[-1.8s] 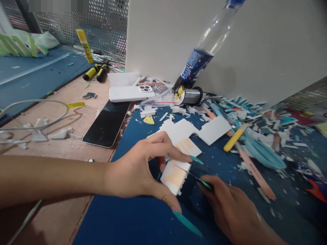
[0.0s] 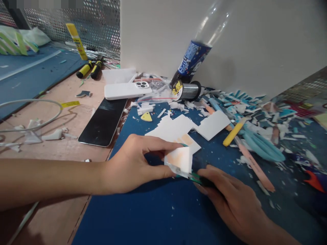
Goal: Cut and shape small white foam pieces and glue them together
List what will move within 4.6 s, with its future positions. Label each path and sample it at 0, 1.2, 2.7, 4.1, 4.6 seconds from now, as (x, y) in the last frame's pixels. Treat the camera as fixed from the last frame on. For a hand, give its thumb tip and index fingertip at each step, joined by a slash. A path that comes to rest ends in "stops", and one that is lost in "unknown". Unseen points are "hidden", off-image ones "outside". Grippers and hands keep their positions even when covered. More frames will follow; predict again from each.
small white foam piece with orange tint: (179, 160) (177, 154) (177, 156) (178, 165) (178, 167)
left hand: (181, 173)/(183, 149) (177, 169)/(182, 143) (178, 170)/(180, 149) (180, 178)/(178, 159) (178, 180)/(179, 162)
right hand: (204, 182)/(194, 177) (207, 177)/(198, 173) (208, 176)/(199, 174) (206, 175)/(195, 171) (205, 175)/(193, 170)

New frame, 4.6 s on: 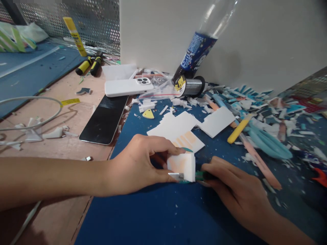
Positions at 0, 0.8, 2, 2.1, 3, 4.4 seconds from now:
small white foam piece with orange tint: (182, 165) (184, 167) (183, 170) (183, 170) (183, 175) (183, 168)
left hand: (183, 179)/(183, 160) (185, 179)/(186, 160) (184, 184)/(180, 165) (184, 186)/(181, 166) (180, 187)/(180, 170) (185, 180)/(184, 164)
right hand: (210, 173)/(197, 168) (208, 174)/(199, 172) (210, 174)/(200, 170) (209, 174)/(200, 171) (208, 176)/(201, 172) (212, 170)/(206, 169)

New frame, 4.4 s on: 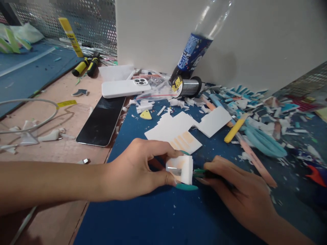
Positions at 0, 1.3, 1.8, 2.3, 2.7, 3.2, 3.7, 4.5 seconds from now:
small white foam piece with orange tint: (180, 168) (181, 175) (184, 172) (183, 171) (183, 173) (183, 177) (184, 178) (180, 177)
green craft knife: (196, 173) (195, 175) (201, 171) (200, 171) (199, 172) (199, 173) (199, 173) (227, 142)
left hand: (182, 181)/(181, 164) (179, 187)/(179, 170) (181, 184)/(181, 167) (181, 184)/(181, 169) (185, 188)/(177, 172) (185, 192)/(180, 171) (185, 194)/(181, 175) (177, 188)/(182, 170)
right hand: (209, 170)/(202, 169) (207, 171)/(204, 170) (210, 172)/(207, 169) (210, 167)/(208, 171) (210, 168)/(208, 170) (210, 168)/(208, 170) (209, 170)/(207, 172) (222, 148)/(216, 161)

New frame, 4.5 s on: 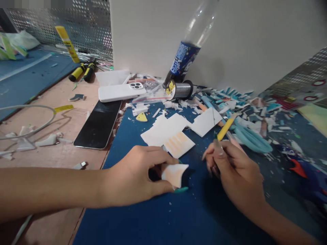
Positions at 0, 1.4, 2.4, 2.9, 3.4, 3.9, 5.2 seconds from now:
small white foam piece with orange tint: (174, 174) (173, 165) (175, 173) (175, 176) (175, 178) (176, 159) (171, 156)
green craft knife: (216, 140) (195, 161) (196, 168) (196, 170) (195, 171) (196, 175) (194, 175)
left hand: (171, 185)/(176, 168) (179, 182)/(177, 158) (180, 189)/(183, 167) (178, 190)/(183, 169) (179, 191)/(184, 168) (179, 183)/(177, 139) (174, 166)/(181, 148)
right hand: (212, 145)/(207, 159) (206, 169)/(201, 178) (205, 172)/(195, 173) (205, 172)/(194, 173) (205, 173)/(193, 174) (204, 176)/(194, 170) (203, 172)/(197, 170)

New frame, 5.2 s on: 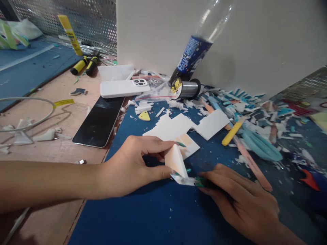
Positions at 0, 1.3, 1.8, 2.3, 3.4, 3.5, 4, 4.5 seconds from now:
small white foam piece with orange tint: (175, 161) (172, 159) (174, 157) (171, 154) (177, 163) (177, 163) (177, 170) (177, 176)
green craft knife: (198, 182) (195, 179) (200, 174) (201, 165) (199, 178) (199, 177) (197, 182) (196, 185)
left hand: (178, 171)/(186, 152) (175, 169)/(168, 155) (178, 172)/(178, 157) (180, 167)/(174, 161) (176, 175)/(181, 151) (176, 175)/(181, 152) (176, 178)/(179, 150) (178, 180)/(182, 153)
right hand: (208, 179)/(202, 177) (208, 177)/(198, 173) (210, 175)/(196, 165) (217, 169)/(204, 163) (207, 173)/(196, 170) (206, 172)/(196, 169) (202, 174)/(191, 171) (201, 177)/(190, 172)

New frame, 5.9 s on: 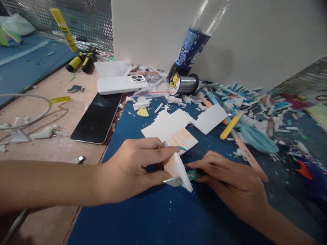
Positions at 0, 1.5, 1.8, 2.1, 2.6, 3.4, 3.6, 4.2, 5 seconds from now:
small white foam piece with orange tint: (177, 169) (180, 182) (180, 184) (182, 179) (182, 179) (182, 184) stops
left hand: (172, 167)/(180, 151) (174, 182)/(183, 160) (174, 185)/(184, 162) (178, 188)/(185, 161) (177, 188)/(185, 161) (180, 191)/(188, 164) (182, 192)/(188, 165) stops

